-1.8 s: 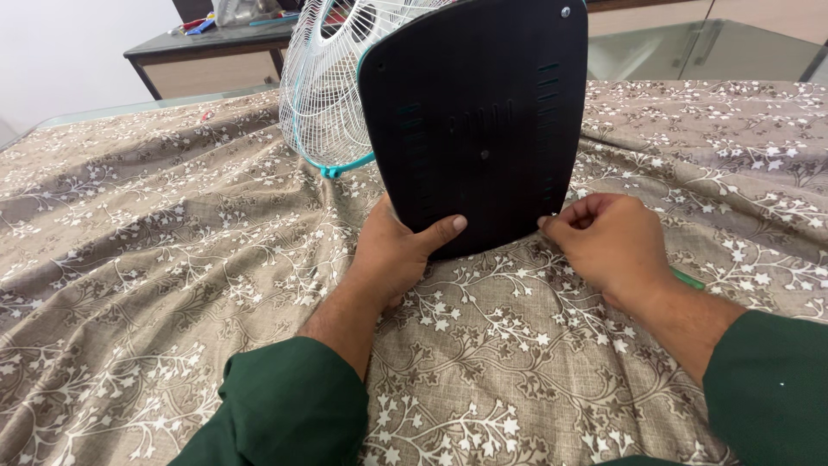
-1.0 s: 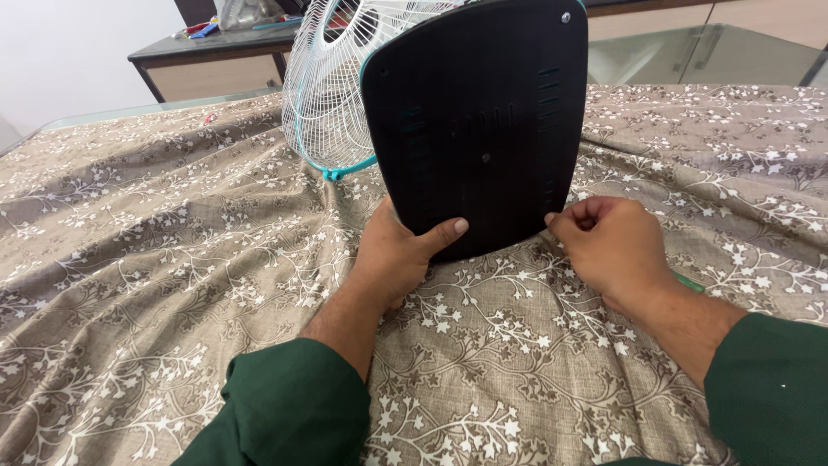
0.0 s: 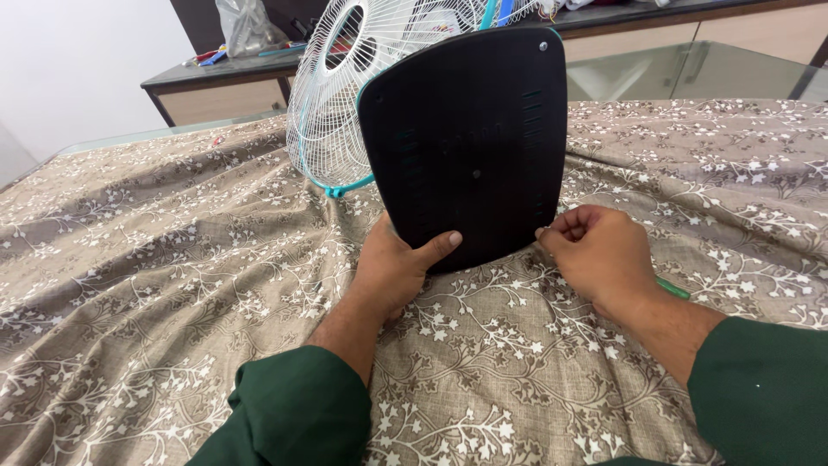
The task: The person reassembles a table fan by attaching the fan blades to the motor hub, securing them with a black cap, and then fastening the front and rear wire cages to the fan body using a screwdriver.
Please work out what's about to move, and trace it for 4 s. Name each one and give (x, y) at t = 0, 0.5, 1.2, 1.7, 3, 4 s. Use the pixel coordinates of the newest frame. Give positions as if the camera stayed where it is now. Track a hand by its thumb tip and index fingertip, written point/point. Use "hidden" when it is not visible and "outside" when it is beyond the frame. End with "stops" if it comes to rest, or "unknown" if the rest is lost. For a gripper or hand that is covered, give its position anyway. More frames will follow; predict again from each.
white and teal table fan with black base: (439, 127) (439, 123) (416, 127) stops
green screwdriver: (666, 285) (666, 285) (666, 285) (666, 285) (666, 285) (610, 271)
left hand: (456, 239)/(434, 210) (451, 233)/(408, 211) (366, 325)/(373, 328) (313, 357)/(308, 360) (241, 298)/(236, 302) (328, 153)/(319, 153)
right hand: (541, 235)/(553, 242) (539, 239)/(552, 243) (407, 351)/(402, 311) (402, 341)/(417, 324) (417, 328)/(431, 321) (602, 297)/(623, 270)

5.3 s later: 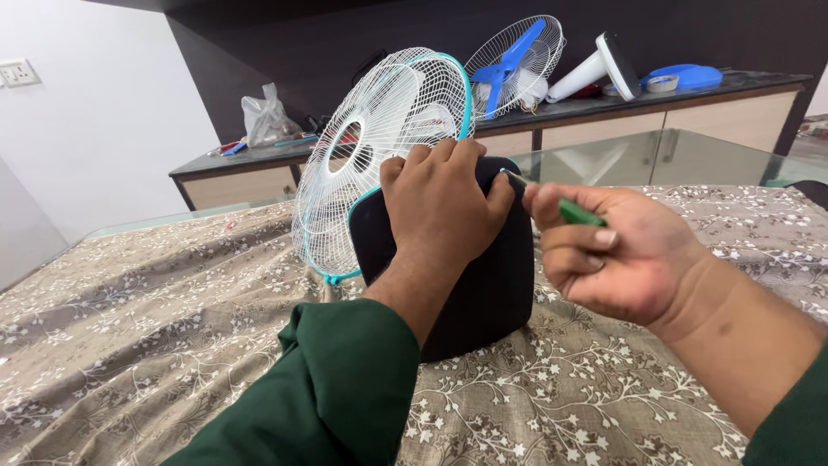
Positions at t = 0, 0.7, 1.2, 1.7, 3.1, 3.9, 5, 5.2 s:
green screwdriver: (559, 203) (542, 193) (554, 193) (573, 191) (547, 234) (545, 234) (549, 217) (553, 221)
left hand: (504, 179)/(476, 156) (501, 186)/(476, 156) (502, 184)/(479, 155) (517, 177)/(497, 184) (532, 183)/(468, 169) (531, 178)/(468, 171) stops
right hand: (556, 189)/(534, 186) (556, 199)/(541, 188) (540, 183)/(544, 195) (546, 197)/(564, 191) (544, 207)/(536, 219) (551, 212)/(539, 230) (567, 209)/(550, 227) (552, 210)/(549, 222)

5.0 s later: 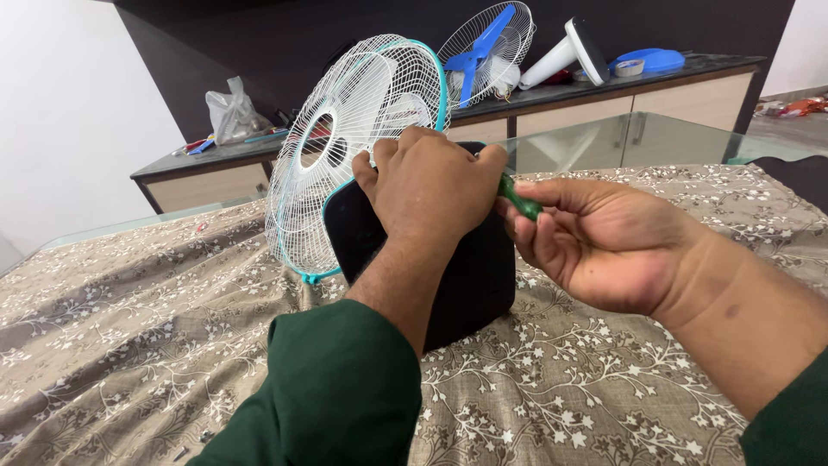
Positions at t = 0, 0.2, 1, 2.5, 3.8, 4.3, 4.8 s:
green screwdriver: (514, 195) (518, 199) (511, 191) (550, 176) (556, 180) (559, 212) (563, 238)
left hand: (492, 154)/(444, 159) (497, 158)/(440, 160) (491, 154)/(454, 164) (486, 169)/(476, 137) (488, 169)/(484, 139) (480, 157)/(481, 156) (489, 148)/(481, 146)
right hand: (532, 189)/(517, 207) (518, 191)/(517, 202) (543, 186)/(523, 204) (534, 183)/(555, 176) (546, 194)/(544, 181) (533, 274)/(532, 281) (526, 276)/(529, 290)

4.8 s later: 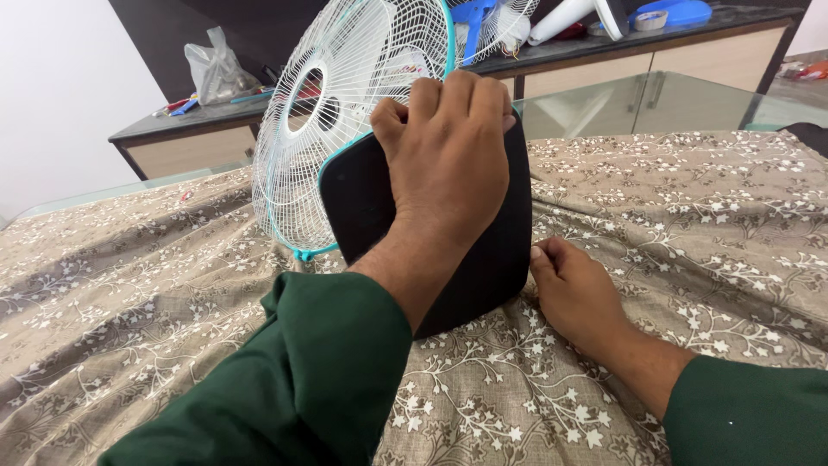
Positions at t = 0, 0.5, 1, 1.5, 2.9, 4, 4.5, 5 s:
white and teal table fan with black base: (395, 164) (395, 167) (378, 164) stops
green screwdriver: (575, 212) (575, 235) (523, 103) (496, 111) (506, 111) (511, 116) (519, 97) (505, 117)
small silver screw: (498, 119) (498, 119) (469, 115) hidden hidden hidden hidden hidden
left hand: (501, 107)/(492, 105) (407, 164)/(343, 94) (366, 199)/(322, 142) (376, 198)/(333, 139) (379, 199)/(338, 152) (382, 208)/(339, 160) (378, 205)/(329, 157) (379, 205)/(329, 157)
right hand: (532, 252)/(534, 266) (561, 221)/(560, 258) (481, 114)/(500, 123) (489, 124)/(509, 119) (498, 120)/(512, 111) stops

